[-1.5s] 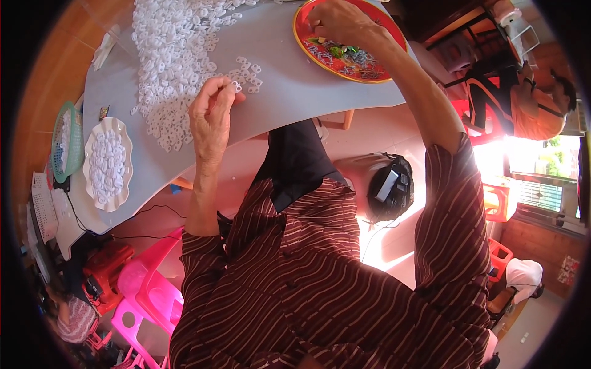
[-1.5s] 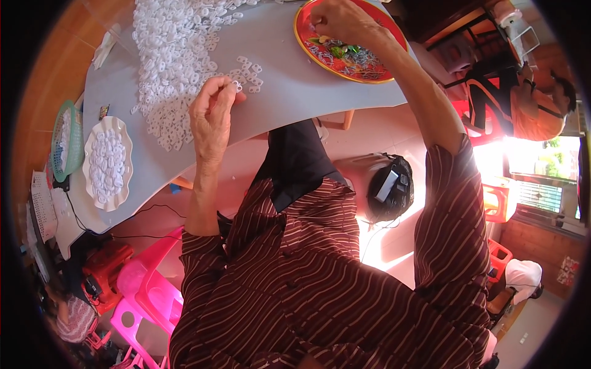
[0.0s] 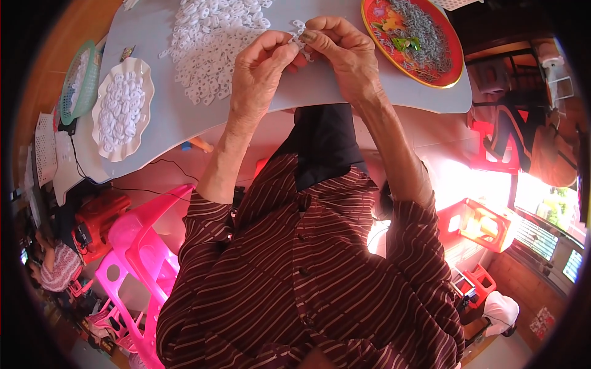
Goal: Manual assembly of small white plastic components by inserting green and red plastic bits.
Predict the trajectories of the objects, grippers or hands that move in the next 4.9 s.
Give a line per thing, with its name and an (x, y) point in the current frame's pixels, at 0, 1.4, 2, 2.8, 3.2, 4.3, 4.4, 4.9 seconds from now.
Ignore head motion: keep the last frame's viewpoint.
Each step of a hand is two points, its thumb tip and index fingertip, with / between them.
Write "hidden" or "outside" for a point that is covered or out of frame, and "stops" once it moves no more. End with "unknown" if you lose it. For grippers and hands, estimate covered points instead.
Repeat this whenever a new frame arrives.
left hand: (294, 46)/(298, 45) (296, 51)/(297, 55) (301, 50)/(302, 51) (259, 25)/(268, 17) (280, 27)/(284, 16) (297, 32)/(301, 31) (301, 39)/(302, 40) (297, 19)/(307, 28)
right hand: (310, 35)/(307, 27) (311, 36)/(304, 42) (308, 40)/(304, 47) (305, 42)/(303, 45) (306, 41)/(301, 43) (321, 32)/(313, 35) (322, 32)/(314, 32) (319, 36)/(315, 27)

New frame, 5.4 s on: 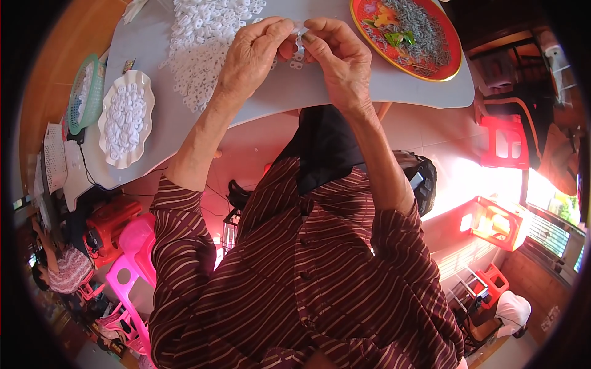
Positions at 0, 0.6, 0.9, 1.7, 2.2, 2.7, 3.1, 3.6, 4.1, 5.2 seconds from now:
white oval plastic cap: (299, 30) (303, 30) (299, 35) (304, 51) (303, 45) hidden hidden hidden hidden hidden
white plastic base piece with holes: hidden hidden hidden hidden hidden (283, 27) (283, 27) (289, 27) (273, 31) (294, 44)
left hand: (287, 23)/(295, 34) (296, 27)/(296, 43) (289, 30)/(290, 45) (292, 43)/(285, 58) (291, 39)/(288, 55) (273, 45)/(282, 59) (244, 48)/(263, 61) (256, 48)/(272, 62) (275, 38)/(275, 39) (283, 46)/(288, 45)
right hand: (309, 37)/(307, 27) (310, 37)/(307, 24) (293, 48)/(297, 28) (295, 57)/(302, 47) (299, 52)/(300, 41) outside outside (297, 25)/(294, 18) (290, 26)/(283, 15) (374, 15)/(373, 11)

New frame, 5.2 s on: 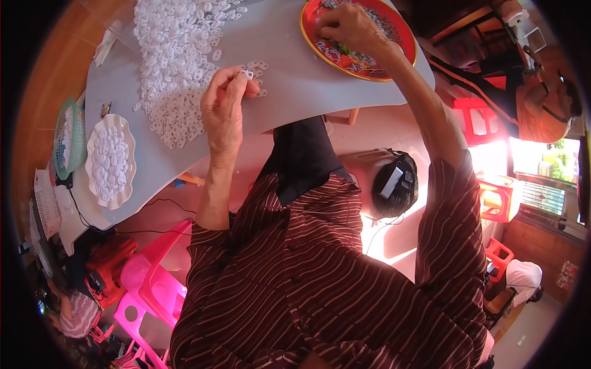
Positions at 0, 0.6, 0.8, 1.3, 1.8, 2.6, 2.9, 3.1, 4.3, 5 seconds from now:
white plastic base piece with holes: (248, 75) (249, 76) (244, 82) (259, 85) (260, 84) (259, 82) (259, 81) (258, 81) hidden hidden
white oval plastic cap: hidden hidden hidden hidden hidden hidden hidden hidden (252, 51) (264, 58)
left hand: (241, 76)/(246, 73) (242, 77)/(248, 78) (238, 78)/(246, 80) (255, 84)/(256, 86) (256, 83)/(256, 85) (258, 78)/(260, 79) (259, 80)/(261, 79) (262, 81)/(262, 78) (244, 51)/(247, 49) (255, 55)/(258, 52)
right hand: (324, 27)/(322, 23) (314, 17)/(317, 16) (272, 55)/(269, 53) (267, 75)/(263, 59) (268, 76)/(265, 59) (265, 70)/(269, 75) (269, 69)/(269, 74) (266, 71)/(269, 75) (273, 65)/(267, 60) (271, 69)/(270, 52)

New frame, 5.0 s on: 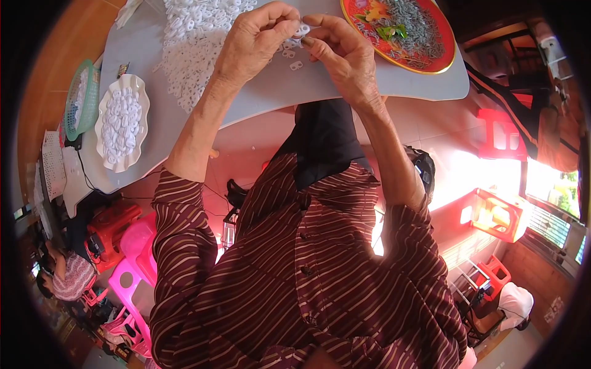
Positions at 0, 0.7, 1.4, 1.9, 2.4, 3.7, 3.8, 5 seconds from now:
white oval plastic cap: (302, 30) (304, 32) (305, 33) (304, 37) (305, 42) hidden hidden hidden
left hand: (293, 25)/(295, 23) (299, 25)/(296, 35) (299, 28)/(295, 38) (298, 29)/(297, 41) (297, 33)/(295, 44) (251, 44)/(261, 46) (252, 46)/(262, 47) (273, 53)/(277, 56)
right hand: (308, 41)/(309, 24) (309, 42)/(310, 24) (307, 44)/(307, 27) (295, 52)/(302, 34) (300, 51)/(306, 43) outside outside (281, 12)/(276, 7)

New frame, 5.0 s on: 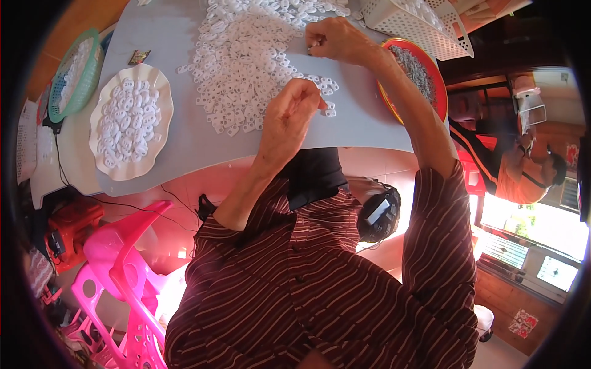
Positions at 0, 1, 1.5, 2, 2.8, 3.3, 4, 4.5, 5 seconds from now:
white plastic base piece with holes: hidden hidden (322, 83) (321, 90) (325, 90) (327, 91) (330, 96) stops
left hand: (317, 97)/(318, 99) (320, 76)/(321, 74) (318, 85)/(318, 83) (318, 90)/(318, 90) (321, 90)/(320, 92) (323, 91)/(321, 90) (327, 93)/(324, 95) (332, 96)/(326, 100) (331, 96)/(328, 97)
right hand: (315, 49)/(312, 42) (330, 73)/(325, 68) (408, 53)/(405, 48) (401, 60)/(399, 54) (384, 57)/(385, 54) (337, 84)/(331, 77) (337, 91)/(335, 75) (338, 90)/(333, 90) (345, 85)/(335, 86)

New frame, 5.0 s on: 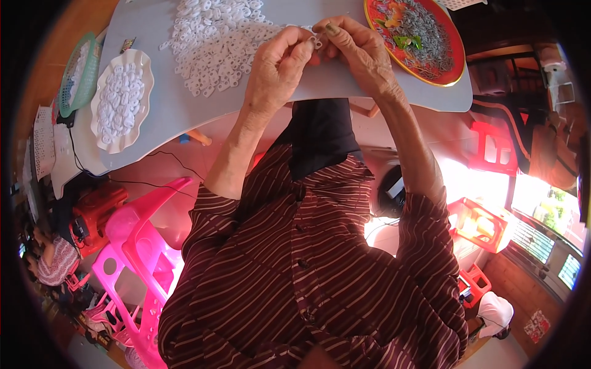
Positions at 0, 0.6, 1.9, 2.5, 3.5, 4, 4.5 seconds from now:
left hand: (312, 43)/(312, 46) (307, 44)/(311, 45) (275, 14)/(285, 8) (304, 29)/(310, 30) (311, 15)/(311, 12) (314, 14)/(319, 7) (315, 17)/(316, 21)
right hand: (328, 29)/(320, 34) (314, 36)/(314, 40) (324, 33)/(318, 33) (336, 25)/(326, 22) (332, 29)/(326, 21) (328, 31)/(332, 14) (329, 31)/(332, 13)

